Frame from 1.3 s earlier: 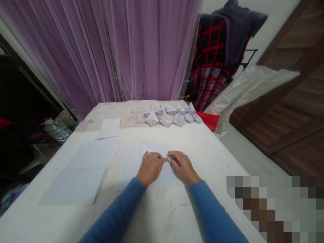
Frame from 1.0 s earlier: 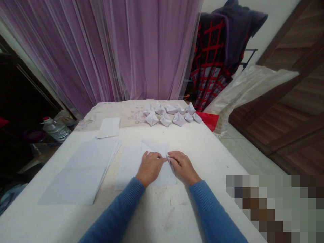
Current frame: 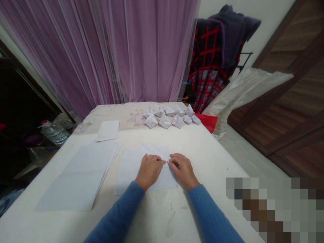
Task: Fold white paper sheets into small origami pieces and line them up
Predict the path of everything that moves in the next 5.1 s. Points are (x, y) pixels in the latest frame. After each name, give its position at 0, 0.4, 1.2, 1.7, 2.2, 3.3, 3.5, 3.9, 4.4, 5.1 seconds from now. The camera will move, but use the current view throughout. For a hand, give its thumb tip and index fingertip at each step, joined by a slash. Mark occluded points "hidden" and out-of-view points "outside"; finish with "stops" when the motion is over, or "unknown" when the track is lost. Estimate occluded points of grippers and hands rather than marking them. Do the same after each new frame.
white paper being folded: (153, 153) (153, 152) (152, 152) (153, 152) (153, 152) (152, 153) (152, 153) (155, 154) (158, 152) (160, 151)
left hand: (161, 166)/(166, 163) (161, 166)/(165, 164) (161, 166)/(165, 163) (160, 166)/(164, 158) (162, 168)/(163, 162) (162, 164)/(161, 161) (161, 165)/(160, 162) (159, 167)/(159, 161) (155, 163)/(155, 158) (160, 164)/(162, 163)

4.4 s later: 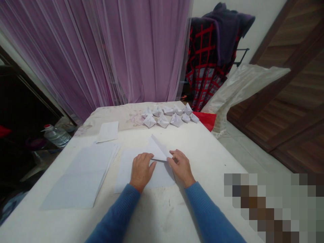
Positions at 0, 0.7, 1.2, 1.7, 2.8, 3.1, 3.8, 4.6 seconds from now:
white paper being folded: (156, 151) (158, 149) (153, 149) (148, 154) (147, 152) (147, 153) (146, 156) (157, 152)
left hand: (154, 162)/(154, 157) (158, 163)/(161, 161) (152, 161)/(154, 160) (141, 164)/(143, 163) (140, 159)/(136, 156) (139, 160)/(138, 155) (134, 149)/(138, 151) (160, 175)/(160, 166)
right hand: (169, 159)/(171, 163) (166, 160)/(165, 165) (167, 158)/(164, 162) (167, 160)/(164, 160) (169, 160)/(165, 159) (168, 160)/(164, 160) (175, 160)/(168, 156) (167, 164)/(160, 161)

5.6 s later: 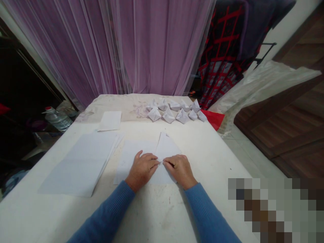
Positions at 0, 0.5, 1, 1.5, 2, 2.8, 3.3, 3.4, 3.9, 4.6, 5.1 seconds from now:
white paper being folded: (166, 147) (166, 148) (165, 147) (165, 146) (166, 147) (166, 146) (165, 149) (165, 149) (166, 148) (160, 155) (159, 157)
left hand: (156, 165)/(160, 165) (155, 167)/(158, 167) (157, 172)/(161, 166) (158, 171)/(161, 167) (159, 171)/(163, 163) (158, 170)/(161, 165) (156, 168)/(161, 165) (156, 168)/(161, 164) (156, 168)/(160, 163) (147, 154)/(148, 151) (150, 157)/(151, 155)
right hand: (164, 162)/(163, 164) (166, 161)/(164, 164) (165, 161)/(164, 164) (165, 160)/(165, 159) (165, 161)/(165, 159) (166, 158)/(166, 161) (172, 137)/(169, 139) (171, 134)/(170, 138) (167, 135)/(167, 137) (168, 142)/(170, 143) (168, 142)/(169, 144)

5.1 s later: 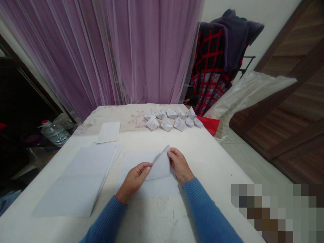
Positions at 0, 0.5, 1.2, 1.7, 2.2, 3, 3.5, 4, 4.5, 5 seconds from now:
white paper being folded: (160, 167) (158, 156) (153, 162) (152, 155) (158, 158) (159, 161) (158, 161) (158, 161) (158, 160) (155, 161)
left hand: (151, 168)/(152, 166) (147, 162)/(147, 161) (145, 167)/(141, 156) (140, 163)/(137, 151) (145, 168)/(150, 158) (147, 179)/(152, 179) (148, 178)/(155, 177) (149, 179)/(156, 178) (150, 179)/(156, 176) (150, 172)/(154, 168)
right hand: (168, 151)/(169, 152) (159, 163)/(156, 163) (166, 158)/(167, 151) (169, 156)/(175, 145) (170, 160)/(168, 146) (170, 177)/(162, 169) (164, 179)/(160, 177) (161, 178)/(158, 177) (161, 176)/(158, 175) (161, 172)/(157, 170)

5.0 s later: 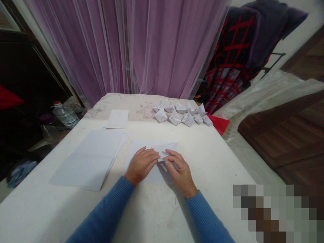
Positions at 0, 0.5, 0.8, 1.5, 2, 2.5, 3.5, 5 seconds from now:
white paper being folded: (162, 151) (157, 153) (154, 153) (154, 162) (150, 164) (154, 161) (153, 155) (156, 153)
left hand: (156, 160)/(160, 157) (146, 149)/(148, 148) (145, 147)/(146, 148) (147, 149)/(148, 150) (148, 149)/(147, 147) (153, 153)/(154, 149) (152, 149)/(152, 147) (155, 152)/(154, 146)
right hand: (167, 161)/(164, 159) (167, 148)/(163, 142) (161, 150)/(156, 150) (157, 158)/(152, 158) (153, 159)/(148, 157) (155, 157)/(152, 152) (154, 159)/(154, 145) (157, 157)/(153, 154)

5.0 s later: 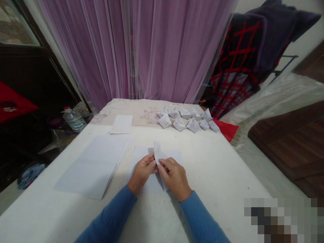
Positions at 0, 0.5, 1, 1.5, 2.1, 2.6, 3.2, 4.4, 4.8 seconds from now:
white paper being folded: (159, 161) (160, 158) (160, 162) (162, 157) (161, 162) (159, 165) (161, 166) (159, 171) (162, 166)
left hand: (159, 161)/(158, 153) (159, 161)/(158, 155) (160, 162)/(157, 155) (161, 162)/(159, 156) (158, 163)/(158, 158) (152, 163)/(155, 153) (145, 166)/(149, 155) (151, 163)/(145, 173) (155, 162)/(152, 163)
right hand: (161, 165)/(157, 162) (161, 167)/(157, 163) (162, 165)/(157, 162) (163, 164)/(159, 162) (165, 163)/(161, 164) (167, 161)/(165, 156) (175, 167)/(172, 163) (171, 164)/(169, 168) (171, 161)/(173, 170)

